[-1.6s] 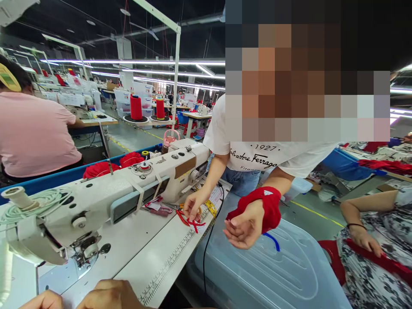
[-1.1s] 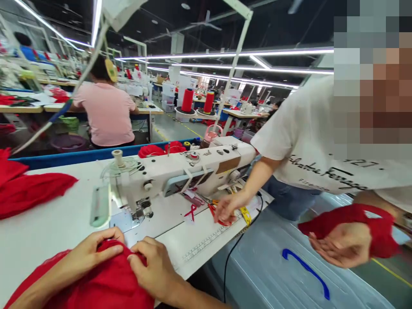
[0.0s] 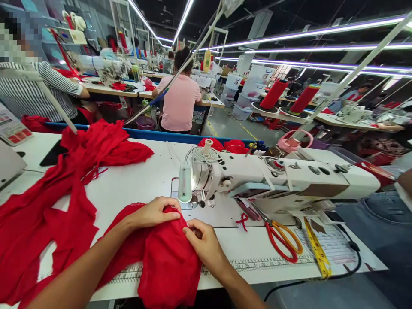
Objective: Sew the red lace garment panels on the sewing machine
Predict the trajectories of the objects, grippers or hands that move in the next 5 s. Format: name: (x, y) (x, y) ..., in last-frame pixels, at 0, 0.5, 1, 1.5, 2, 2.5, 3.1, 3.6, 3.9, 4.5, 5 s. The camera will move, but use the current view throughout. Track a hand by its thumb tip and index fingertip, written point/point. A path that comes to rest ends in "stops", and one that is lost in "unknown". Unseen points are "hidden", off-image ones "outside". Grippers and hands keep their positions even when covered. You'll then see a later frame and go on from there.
red lace garment with white label: (164, 253) (162, 253) (161, 251) (159, 251) (157, 242) (162, 268) (179, 238) (175, 239) (181, 239) (182, 230) (182, 229)
left hand: (180, 215)/(178, 217) (177, 207)/(175, 212) (177, 205)/(169, 211) (177, 205)/(166, 211) (174, 203)/(172, 208) (138, 239)/(147, 225) (162, 218)/(167, 206) (160, 241)/(162, 219) (178, 233)/(183, 225) (177, 237)/(187, 226) (176, 237)/(181, 231)
right hand: (183, 227)/(182, 233) (178, 224)/(178, 228) (178, 221)/(178, 227) (178, 219)/(180, 224) (148, 280)/(159, 264) (226, 240)/(222, 230) (235, 229)/(234, 218) (195, 243)/(185, 231) (195, 233)/(185, 228) (186, 237)/(189, 214) (186, 239)/(190, 214)

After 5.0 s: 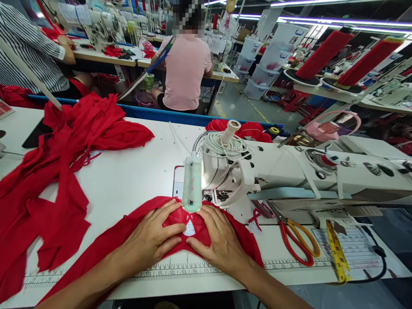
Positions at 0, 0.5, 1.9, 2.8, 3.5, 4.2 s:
red lace garment with white label: (185, 227) (185, 226) (186, 225) (185, 229) (167, 259) (169, 268)
left hand: (177, 235)/(183, 228) (176, 235)/(179, 232) (176, 236)/(187, 230) (175, 235)/(186, 231) (191, 231)/(183, 235) (181, 225)/(184, 219)
right hand: (190, 237)/(194, 210) (190, 237)/(194, 211) (190, 236)/(194, 211) (195, 233)/(194, 213) (177, 276)/(173, 267) (193, 227)/(190, 218)

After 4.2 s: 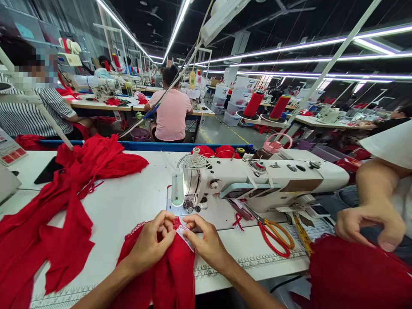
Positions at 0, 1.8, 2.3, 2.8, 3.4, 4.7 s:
red lace garment with white label: (167, 266) hidden hidden (168, 269) (164, 275) (165, 269)
small pink-handled thread snips: (245, 211) (244, 204) (243, 203) (265, 229) (194, 240) (191, 236)
right hand: (185, 230)/(182, 223) (247, 203)/(251, 205) (246, 210)/(249, 206) (268, 226)/(254, 221) (197, 243)/(196, 241) (194, 238)/(191, 241)

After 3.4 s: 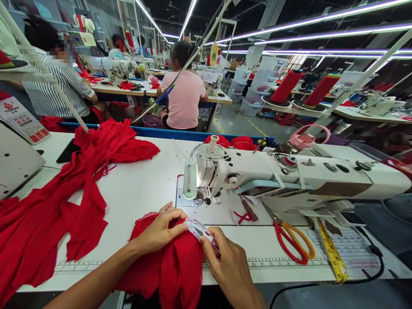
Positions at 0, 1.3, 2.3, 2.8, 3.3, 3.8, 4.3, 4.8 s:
small pink-handled thread snips: (203, 233) (203, 228) (201, 227) (200, 227) (211, 224) (198, 225) (192, 226) (205, 228)
right hand: (206, 236)/(205, 234) (203, 231)/(200, 232) (201, 233)/(198, 235) (203, 232)/(199, 235) (199, 223)/(201, 228) (199, 224)/(190, 224) (200, 227)/(193, 228) (201, 225)/(203, 229)

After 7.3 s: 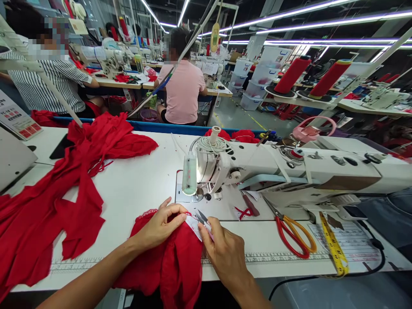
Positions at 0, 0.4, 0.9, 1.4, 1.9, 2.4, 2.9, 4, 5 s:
small pink-handled thread snips: (205, 222) (209, 221) (203, 214) (201, 221) (204, 226) (202, 225) (198, 220) (204, 210) (198, 226)
left hand: (187, 213)/(185, 222) (187, 215)/(186, 223) (189, 220)/(186, 223) stops
right hand: (202, 225)/(204, 226) (203, 223)/(203, 220) (195, 213)/(198, 223) (201, 223)/(201, 220) (203, 227)/(206, 233) (199, 225)/(208, 238) (199, 219)/(202, 232) (197, 214)/(202, 222) (198, 226)/(204, 241)

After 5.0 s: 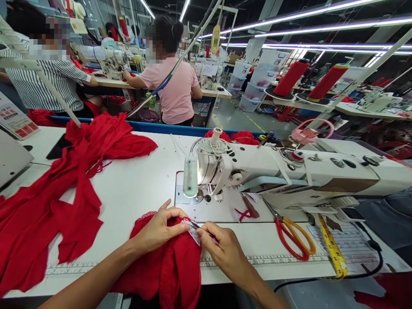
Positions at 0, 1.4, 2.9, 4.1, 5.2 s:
red lace garment with white label: (169, 260) (170, 257) (170, 258) (170, 255) (179, 284)
small pink-handled thread snips: (198, 228) (203, 222) (201, 221) (212, 228) (224, 263)
left hand: (190, 223)/(187, 227) (190, 223)/(186, 228) (189, 225)/(189, 230) (191, 225)/(187, 229) (205, 254)/(196, 254)
right hand: (199, 229)/(205, 244) (201, 227)/(203, 227) (203, 219)/(200, 215) (204, 232)/(202, 224) (205, 252)/(208, 264)

